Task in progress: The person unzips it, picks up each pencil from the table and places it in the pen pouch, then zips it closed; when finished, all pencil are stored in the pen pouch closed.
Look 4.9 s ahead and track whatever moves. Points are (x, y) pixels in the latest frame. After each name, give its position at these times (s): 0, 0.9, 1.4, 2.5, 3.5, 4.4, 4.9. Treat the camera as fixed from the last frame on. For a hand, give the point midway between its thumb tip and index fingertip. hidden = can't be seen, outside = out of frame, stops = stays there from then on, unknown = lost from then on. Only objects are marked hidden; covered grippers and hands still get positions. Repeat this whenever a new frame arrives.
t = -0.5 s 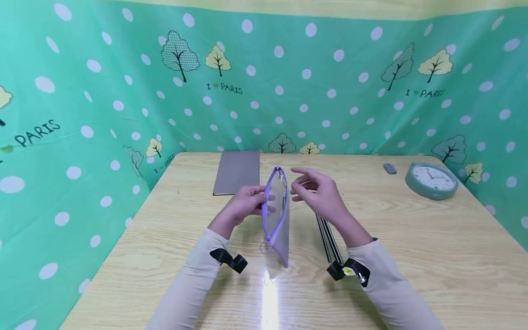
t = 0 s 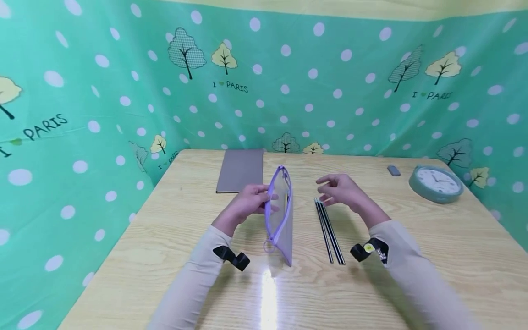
dark striped pencil: (332, 232) (334, 230) (334, 210) (321, 181) (302, 192) hidden hidden
right hand: (317, 186) (321, 203) (326, 177) (338, 153) (308, 167) (301, 174) (315, 193)

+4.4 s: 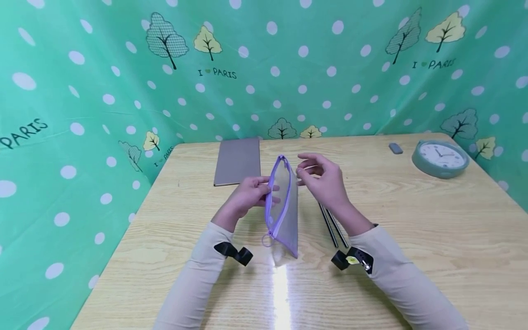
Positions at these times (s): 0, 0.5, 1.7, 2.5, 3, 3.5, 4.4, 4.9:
dark blue striped pencil: (335, 222) (335, 222) (318, 195) (292, 176) (283, 189) (285, 191) hidden hidden
right hand: (296, 163) (313, 181) (317, 158) (313, 141) (298, 151) (287, 165) (302, 167) (310, 187)

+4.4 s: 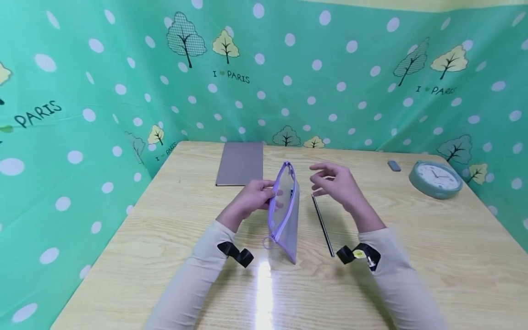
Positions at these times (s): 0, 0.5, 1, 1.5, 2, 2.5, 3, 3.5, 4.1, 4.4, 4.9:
translucent pen pouch with purple zipper: (285, 211) (286, 211) (286, 211) (286, 211) (287, 211) (289, 212) (288, 212) (288, 213) (287, 212) (286, 209) (289, 200)
dark striped pencil: (323, 225) (323, 225) (327, 226) (320, 196) (325, 179) (312, 183) (299, 195) (302, 194) hidden hidden hidden
right hand: (308, 174) (312, 194) (311, 198) (320, 164) (339, 147) (327, 150) (308, 161) (301, 167) (292, 174) (270, 223) (269, 240)

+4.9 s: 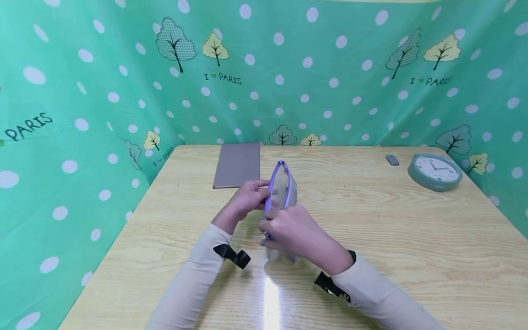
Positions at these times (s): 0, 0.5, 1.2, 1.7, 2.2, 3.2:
translucent pen pouch with purple zipper: (283, 200) (300, 183) (304, 186) (301, 187) (285, 187) hidden
left hand: (269, 188) (280, 193) (285, 191) (274, 186) (249, 180) unknown
right hand: (262, 241) (281, 192) (288, 183) (305, 176) (328, 170) unknown

